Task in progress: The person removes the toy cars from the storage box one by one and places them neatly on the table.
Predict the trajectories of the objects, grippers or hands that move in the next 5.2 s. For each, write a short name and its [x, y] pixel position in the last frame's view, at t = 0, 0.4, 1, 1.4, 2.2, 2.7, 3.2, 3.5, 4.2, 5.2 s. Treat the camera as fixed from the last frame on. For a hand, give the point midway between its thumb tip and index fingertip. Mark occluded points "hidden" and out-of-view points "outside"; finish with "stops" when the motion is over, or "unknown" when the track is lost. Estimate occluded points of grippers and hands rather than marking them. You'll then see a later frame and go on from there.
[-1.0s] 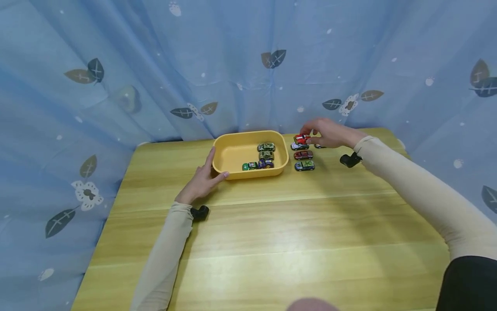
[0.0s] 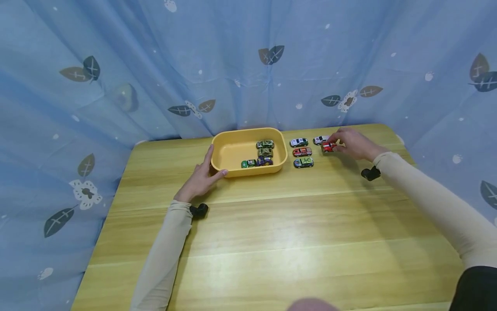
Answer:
green and white toy car: [248, 163] [248, 163] [248, 163] [248, 163] [248, 163] [248, 163] [247, 163] [247, 163] [248, 163] [286, 129]
right hand: [328, 146] [327, 147] [326, 148] [324, 139] [262, 146] [245, 162] [247, 164] [247, 164] [248, 165] [286, 130]

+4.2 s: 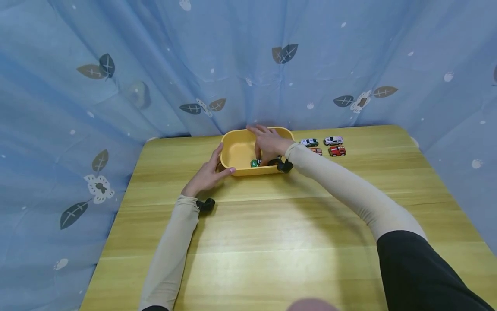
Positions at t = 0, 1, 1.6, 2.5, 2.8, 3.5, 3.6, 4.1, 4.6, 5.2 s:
green and white toy car: [257, 162] [297, 129] [343, 146] [341, 164] stops
right hand: [257, 164] [296, 130] [342, 148] [339, 164] [340, 165] [313, 140] [302, 137] [278, 140] [275, 143] [276, 145]

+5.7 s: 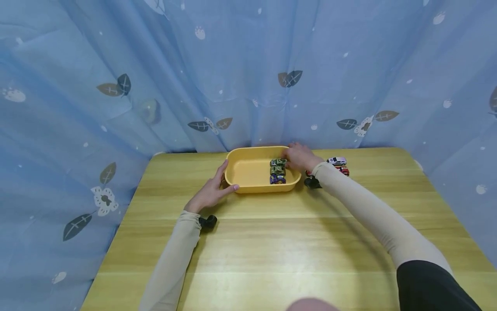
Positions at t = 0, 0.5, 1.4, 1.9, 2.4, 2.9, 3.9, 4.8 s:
dark green camouflage toy car: [278, 162] [279, 162] [305, 140] [351, 145] [361, 158] stops
right hand: [281, 163] [280, 162] [307, 139] [354, 143] [366, 156] [365, 156] [306, 147] [276, 167]

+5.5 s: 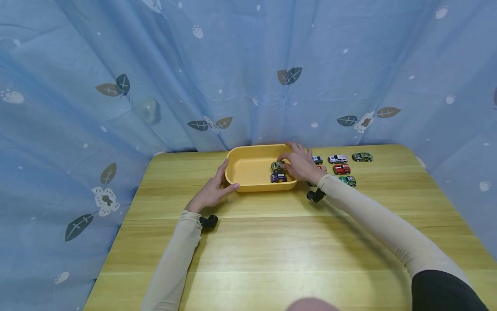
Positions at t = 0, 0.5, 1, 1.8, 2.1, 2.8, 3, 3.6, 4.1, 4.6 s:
olive camouflage toy car: [278, 166] [290, 145] [337, 144] [365, 162] [365, 166] stops
right hand: [277, 164] [290, 142] [338, 143] [365, 159] [366, 162] [364, 159] [353, 152] [281, 160] [277, 174] [278, 176]

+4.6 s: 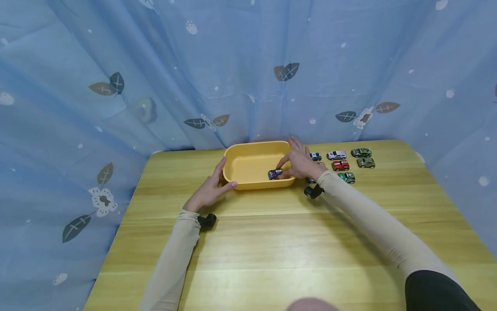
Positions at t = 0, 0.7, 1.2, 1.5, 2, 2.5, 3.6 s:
purple toy car: [276, 174] [275, 162] [298, 151] [323, 148] [369, 156] [375, 171] [371, 174]
right hand: [276, 174] [276, 161] [299, 150] [325, 147] [371, 156] [376, 170] [373, 173]

